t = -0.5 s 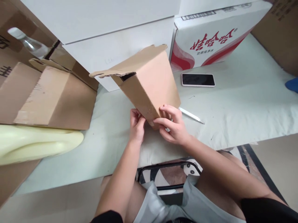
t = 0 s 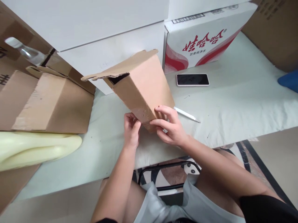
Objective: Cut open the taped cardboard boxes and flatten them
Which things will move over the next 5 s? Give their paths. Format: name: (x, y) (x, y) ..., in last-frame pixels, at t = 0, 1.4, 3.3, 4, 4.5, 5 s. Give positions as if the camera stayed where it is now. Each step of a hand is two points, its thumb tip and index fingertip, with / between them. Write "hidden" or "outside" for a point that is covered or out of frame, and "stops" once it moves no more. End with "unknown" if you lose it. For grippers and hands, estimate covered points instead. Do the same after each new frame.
brown cardboard box with torn flap: (141, 89) (136, 84) (146, 104) (150, 104) (135, 95) (135, 94)
left hand: (141, 119)/(133, 120) (150, 125)/(125, 115) (124, 134)/(123, 113) (129, 121)/(119, 112) (110, 113)/(112, 115) (112, 112)/(115, 113)
right hand: (159, 125)/(150, 124) (162, 127)/(152, 121) (177, 103)/(177, 85) (173, 101)/(175, 96) (171, 108)/(166, 108) (162, 119)/(170, 125)

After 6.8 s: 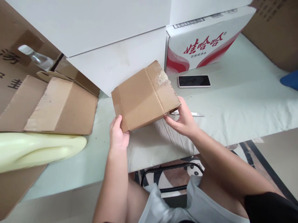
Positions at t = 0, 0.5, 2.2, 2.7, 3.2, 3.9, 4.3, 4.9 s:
brown cardboard box with torn flap: (145, 97) (145, 97) (147, 111) (145, 126) (135, 121) (150, 102) outside (229, 49)
left hand: (122, 113)/(122, 115) (122, 114)/(121, 115) (118, 120)/(115, 117) unknown
right hand: (164, 116)/(165, 106) (165, 116)/(165, 107) (179, 102)/(174, 101) (179, 105)/(169, 105) (170, 113)/(173, 105) (199, 116)/(189, 109) outside (222, 93)/(219, 92)

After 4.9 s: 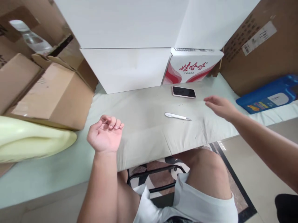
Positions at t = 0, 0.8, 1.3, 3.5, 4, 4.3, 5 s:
brown cardboard box with clear tape: (50, 96) (43, 102) (94, 109) (146, 118) (143, 121) (144, 121) (155, 125)
white utility knife: (177, 116) (177, 116) (177, 116) (177, 116) (177, 116) (176, 110) (183, 121)
left hand: (105, 120)/(108, 123) (83, 128)/(81, 142) (4, 179)/(33, 185) (128, 118)/(124, 115) (132, 124)/(133, 113) (132, 123)/(135, 113) (143, 129)/(144, 118)
right hand: (205, 104)/(203, 103) (52, 105)/(31, 108) (107, 109)/(111, 111) (157, 120)/(155, 104) (168, 116)/(166, 111) (175, 112)/(176, 112) (171, 122)/(175, 121)

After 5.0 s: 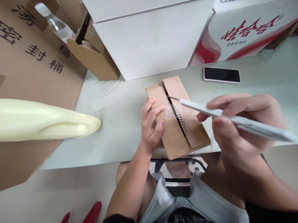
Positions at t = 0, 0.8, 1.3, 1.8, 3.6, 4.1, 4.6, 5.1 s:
brown cardboard box with clear tape: (178, 118) (172, 119) (174, 120) (162, 107) (178, 86) (182, 84) stops
white utility knife: (233, 120) (202, 138) (227, 154) hidden hidden hidden hidden hidden
left hand: (162, 123)/(164, 108) (162, 124)/(163, 109) (162, 125)/(165, 111) (145, 113)/(145, 102) (162, 108)/(151, 99) (150, 104)/(146, 110) (152, 103)/(148, 108) (147, 105)/(147, 106)
right hand: (208, 120)/(218, 118) (188, 135)/(187, 143) (200, 148)/(210, 163) unknown

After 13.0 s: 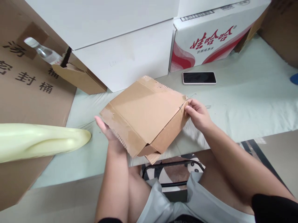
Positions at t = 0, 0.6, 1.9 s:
right hand: (184, 106)/(185, 110) (184, 106)/(187, 110) (180, 111)/(182, 115)

